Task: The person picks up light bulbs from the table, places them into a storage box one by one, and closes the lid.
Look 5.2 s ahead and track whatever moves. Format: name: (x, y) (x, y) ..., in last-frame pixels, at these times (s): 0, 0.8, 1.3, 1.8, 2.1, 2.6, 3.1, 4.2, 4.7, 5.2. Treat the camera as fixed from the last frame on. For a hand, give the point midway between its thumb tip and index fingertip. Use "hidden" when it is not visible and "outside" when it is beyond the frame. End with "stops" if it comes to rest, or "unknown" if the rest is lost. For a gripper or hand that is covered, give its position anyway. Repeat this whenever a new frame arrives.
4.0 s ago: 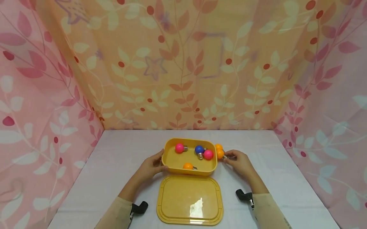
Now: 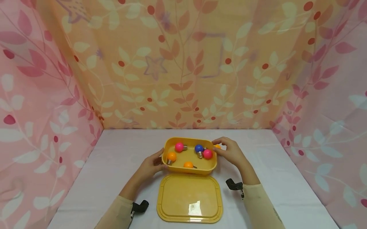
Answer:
orange light bulb: (217, 147) (217, 147) (218, 149) (219, 149) (219, 148) (220, 145) (221, 141) (207, 136) (195, 139) (188, 145)
right hand: (212, 147) (221, 146) (219, 150) (219, 150) (220, 150) (222, 147) (223, 143) (209, 136) (197, 140) (190, 145)

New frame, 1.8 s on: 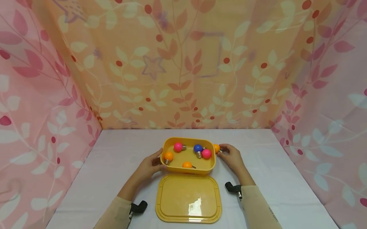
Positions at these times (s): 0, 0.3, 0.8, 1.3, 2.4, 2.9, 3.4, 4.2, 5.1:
orange light bulb: (217, 149) (218, 148) (219, 145) (219, 141) (206, 136) (194, 139) (186, 145) (189, 153) (189, 153)
right hand: (218, 150) (219, 150) (221, 146) (222, 143) (208, 136) (196, 140) (188, 145) (189, 146) (207, 149)

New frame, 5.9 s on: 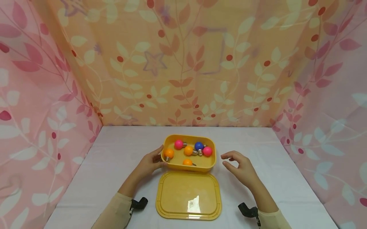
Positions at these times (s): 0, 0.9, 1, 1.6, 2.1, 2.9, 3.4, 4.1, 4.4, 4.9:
yellow plastic lid: (189, 195) (189, 195) (189, 195) (189, 195) (189, 195) (188, 196) (189, 195) (191, 188) (192, 184) (192, 181)
left hand: (165, 155) (158, 164) (157, 167) (158, 182) (159, 188) (160, 191) (160, 191) (159, 184) (158, 179) (158, 176)
right hand: (222, 161) (225, 166) (225, 168) (220, 182) (218, 187) (216, 193) (217, 192) (220, 185) (221, 182) (222, 176)

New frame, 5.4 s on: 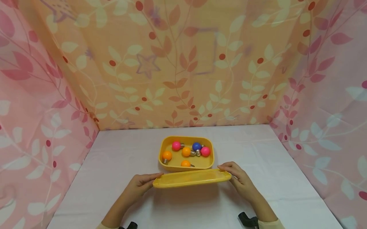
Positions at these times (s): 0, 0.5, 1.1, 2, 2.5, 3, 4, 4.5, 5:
yellow plastic lid: (192, 178) (192, 170) (190, 160) (191, 154) (189, 150) (188, 149) (186, 148) (186, 149) (186, 151)
left hand: (159, 179) (159, 178) (153, 166) (156, 164) (155, 158) (158, 154) (159, 150) (160, 152) unknown
right hand: (222, 172) (228, 169) (225, 168) (227, 162) (223, 157) (219, 155) (212, 152) (212, 154) (212, 156)

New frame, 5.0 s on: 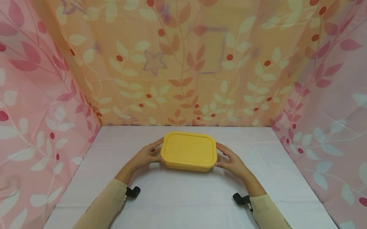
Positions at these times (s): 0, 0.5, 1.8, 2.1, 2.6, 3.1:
right hand: (215, 156) (215, 156) (216, 157) (216, 158) (218, 161) (219, 163)

